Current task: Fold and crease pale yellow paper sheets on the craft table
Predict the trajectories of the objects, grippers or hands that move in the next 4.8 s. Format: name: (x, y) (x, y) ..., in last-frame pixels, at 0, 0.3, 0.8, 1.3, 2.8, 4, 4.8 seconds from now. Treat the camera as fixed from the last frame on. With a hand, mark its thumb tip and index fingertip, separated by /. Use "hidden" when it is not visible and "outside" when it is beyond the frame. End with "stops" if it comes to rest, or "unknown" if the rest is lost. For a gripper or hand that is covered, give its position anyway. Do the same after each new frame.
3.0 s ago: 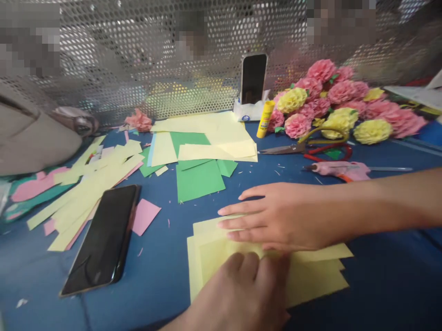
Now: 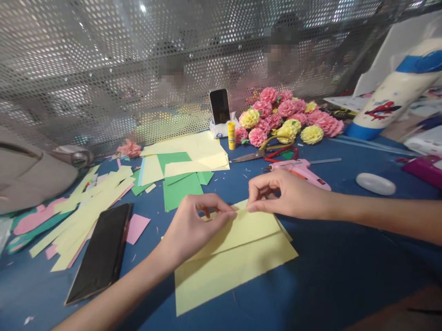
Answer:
pale yellow paper strip: (233, 233) (235, 233) (247, 233) (234, 235) (248, 217) (243, 233) (250, 250)
left hand: (235, 209)/(235, 220) (225, 217)/(216, 233) (180, 251)/(169, 265) (218, 231)/(220, 244) (219, 224)/(227, 234) (159, 228)/(170, 236) (229, 277)/(234, 230)
right hand: (246, 214)/(256, 211) (251, 212)/(263, 213) (270, 200)/(282, 204) (265, 205)/(272, 208) (285, 175)/(268, 171) (278, 202)/(280, 214) (278, 244)/(257, 216)

